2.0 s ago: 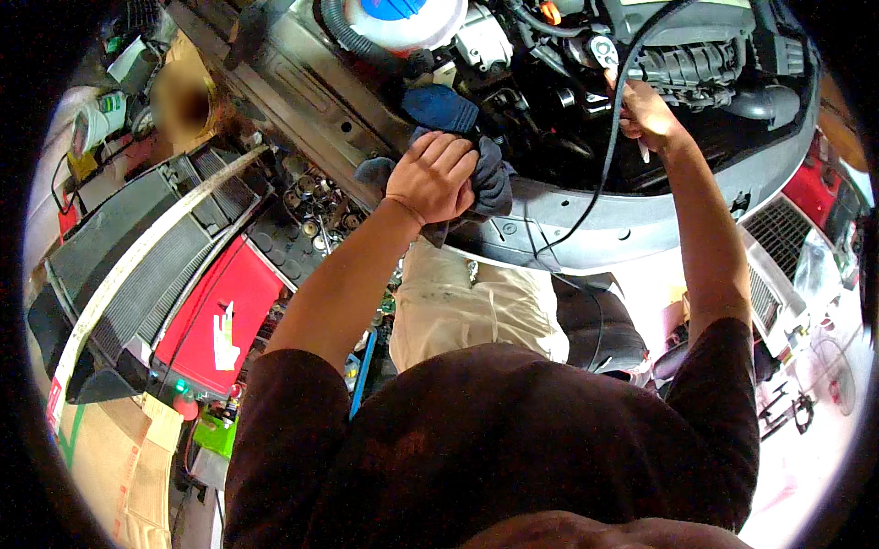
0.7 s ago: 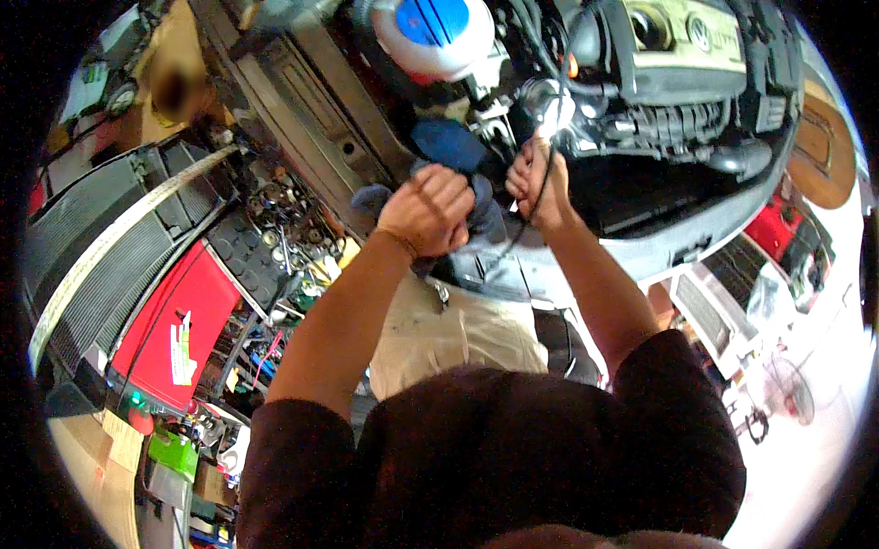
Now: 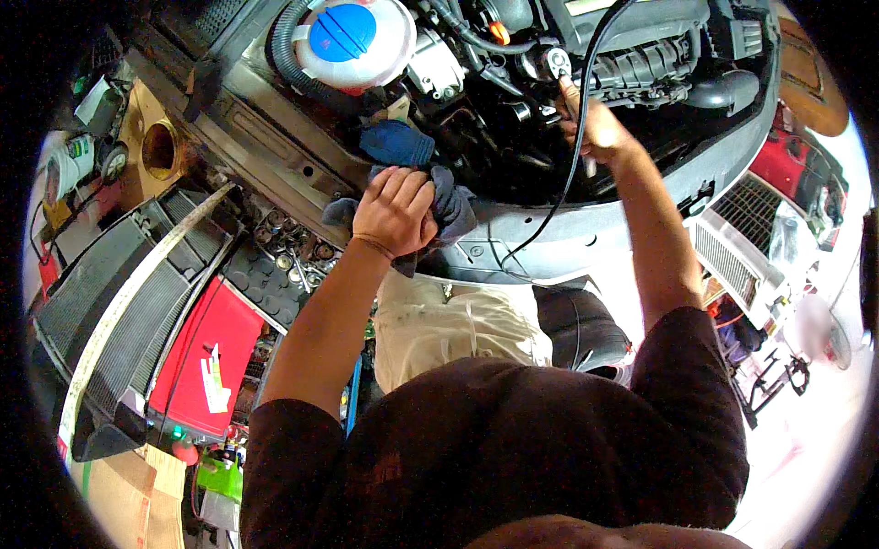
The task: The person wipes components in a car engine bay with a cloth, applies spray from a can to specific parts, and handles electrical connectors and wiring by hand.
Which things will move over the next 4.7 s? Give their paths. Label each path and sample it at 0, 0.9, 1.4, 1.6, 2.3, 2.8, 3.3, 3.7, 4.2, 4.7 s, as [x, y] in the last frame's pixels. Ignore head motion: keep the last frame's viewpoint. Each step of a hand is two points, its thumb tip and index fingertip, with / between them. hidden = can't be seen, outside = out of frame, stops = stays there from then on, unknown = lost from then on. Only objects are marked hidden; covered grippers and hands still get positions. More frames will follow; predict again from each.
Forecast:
chrome ratchet wrench with cup socket: [564, 82] [543, 86] [556, 82] [554, 80] [567, 86] [646, 203] [599, 293] [356, 264] [326, 258] hidden
blue-grey cloth: [448, 209] [443, 206] [445, 208] [445, 206] [444, 210] [429, 199] [414, 269] [372, 367] [434, 380] [395, 369]
left hand: [429, 211]/[432, 185] [426, 206]/[431, 183] [429, 208]/[432, 185] [427, 209]/[431, 184] [425, 210]/[427, 181] [419, 204]/[417, 183] [390, 264]/[382, 267] [354, 373]/[360, 372] [419, 389]/[428, 386] [378, 373]/[387, 373]
right hand: [564, 80]/[571, 117] [544, 79]/[532, 115] [554, 82]/[558, 121] [553, 82]/[561, 119] [555, 96]/[573, 78] [638, 216]/[646, 207] [593, 299]/[601, 297] [360, 276]/[356, 261] [333, 264]/[338, 261] [362, 232]/[365, 227]

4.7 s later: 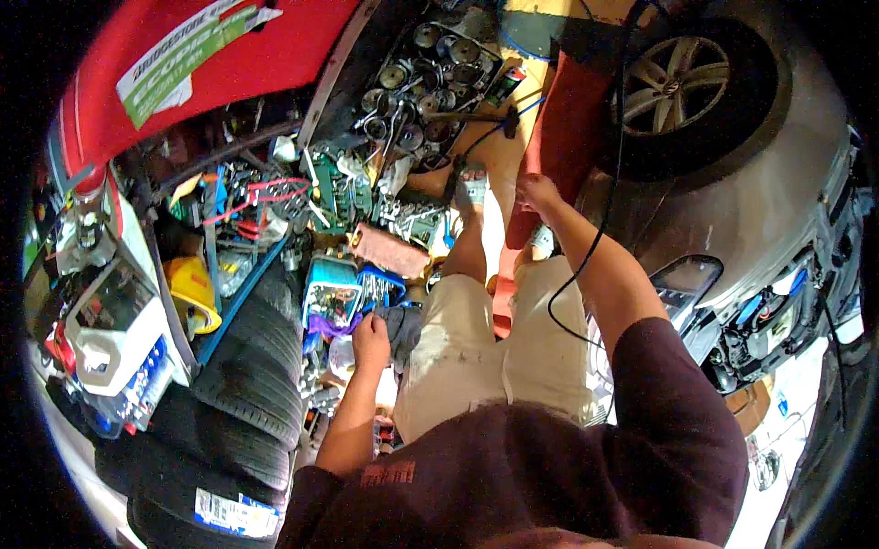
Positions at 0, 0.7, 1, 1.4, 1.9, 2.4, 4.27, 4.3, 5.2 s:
blue-grey cloth: [401, 331] [460, 265] [463, 269] [518, 303] [623, 388] [730, 298] stops
spray can with red straw: [503, 86] [513, 81] [525, 81] [645, 277] [701, 412] [743, 403] [749, 329] [749, 329] [726, 356]
left hand: [375, 315]/[378, 322] [449, 273]/[437, 260] [451, 267]/[439, 263] [522, 291]/[509, 223] [633, 385]/[659, 345] [765, 281]/[772, 274] [762, 282]/[769, 273] [762, 282]/[769, 273] [759, 276]/[767, 270]
right hand: [516, 183]/[513, 179] [503, 77]/[536, 70] [510, 88]/[545, 67] [616, 304]/[659, 220] [674, 391]/[707, 402] [729, 372]/[749, 382] [734, 301]/[749, 312] [734, 301]/[749, 312] [703, 340]/[723, 338]

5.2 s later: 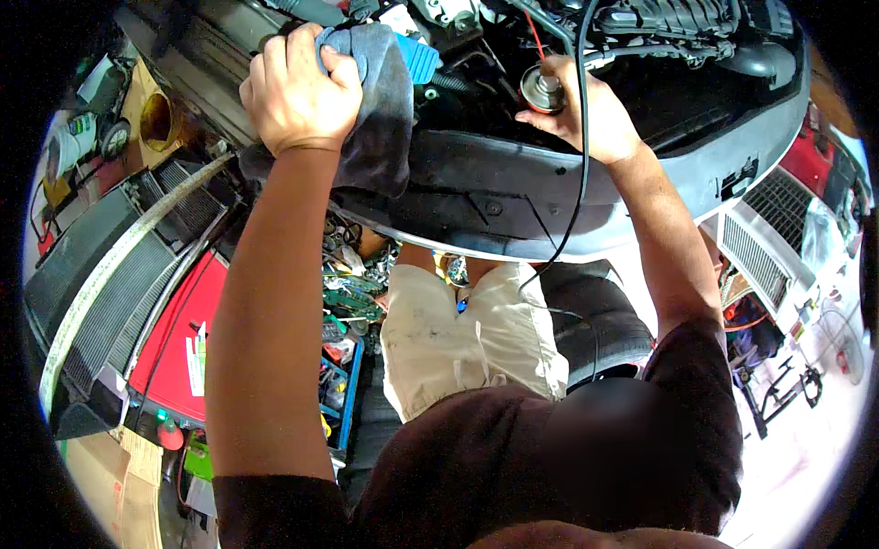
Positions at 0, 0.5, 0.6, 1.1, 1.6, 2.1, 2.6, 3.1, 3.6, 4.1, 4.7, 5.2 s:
blue-grey cloth: [374, 110] [389, 128] [393, 134] [411, 123] [414, 114] [406, 122] [397, 126] [397, 128] [396, 120] [368, 103] [371, 135] [350, 129]
spray can with red straw: [545, 91] [517, 72] [510, 68] [500, 66] [502, 67] [507, 71] [532, 62] [533, 55] [552, 60] [666, 197] [461, 195] [411, 175]
left hand: [330, 49]/[318, 33] [332, 38]/[320, 23] [325, 40]/[312, 24] [331, 34]/[320, 33] [338, 35]/[323, 34] [330, 41]/[319, 38] [328, 39]/[318, 28] [326, 42]/[315, 29] [331, 42]/[321, 29] [330, 40]/[319, 22] [390, 86]/[409, 49] [444, 86]/[460, 79]
right hand: [527, 113]/[543, 66] [502, 92]/[521, 46] [494, 91]/[515, 45] [491, 89]/[507, 52] [491, 85]/[513, 53] [496, 90]/[509, 61] [522, 72]/[536, 42] [519, 59]/[539, 28] [546, 88]/[562, 17] [707, 208]/[745, 189] [418, 191]/[523, 163] [362, 191]/[424, 143]

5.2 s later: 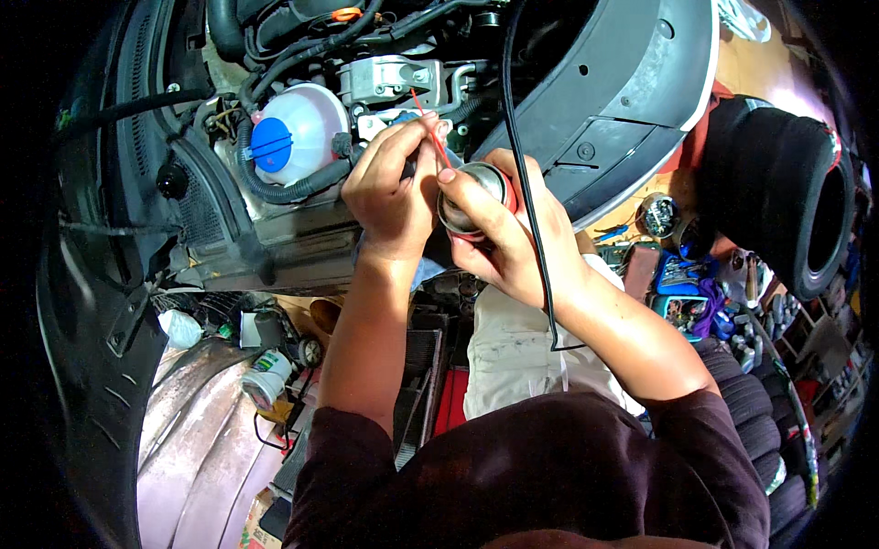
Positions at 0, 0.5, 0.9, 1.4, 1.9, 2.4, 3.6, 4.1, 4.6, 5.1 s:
spray can with red straw: [477, 202] [444, 140] [401, 107] [457, 71] [452, 75] [454, 82] [468, 89] stops
left hand: [428, 132]/[428, 118] [403, 90]/[401, 66] [362, 3]/[408, 17] [427, 49]/[449, 46] [441, 46]/[454, 48] [442, 48]/[455, 54] [439, 49]/[454, 54] [444, 46]/[458, 51] [443, 52]/[455, 55] [455, 58]/[470, 61]
right hand: [465, 243]/[442, 180] [423, 172]/[465, 80] [393, 144]/[381, 75] [462, 85]/[458, 51] [467, 70]/[468, 56] [456, 94]/[468, 91] [454, 64]/[457, 57] [457, 71]/[452, 75] [457, 83]/[452, 89] [456, 78]/[454, 88]

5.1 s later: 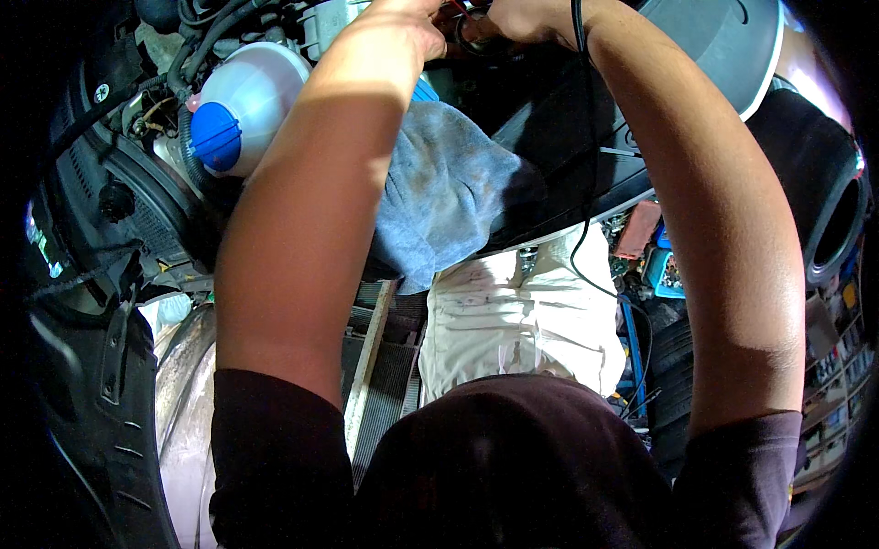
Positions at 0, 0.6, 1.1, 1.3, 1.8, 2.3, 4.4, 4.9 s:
left hand: outside outside outside outside/[497, 1] [455, 3]/[475, 6] [462, 1]/[483, 2] outside/[466, 3] outside
right hand: [459, 16]/[456, 28] [471, 13]/[460, 25] [470, 1]/[455, 6] [476, 6]/[460, 15] [476, 42]/[481, 19] [474, 43]/[480, 20] [473, 41]/[479, 22] [455, 37]/[463, 33]

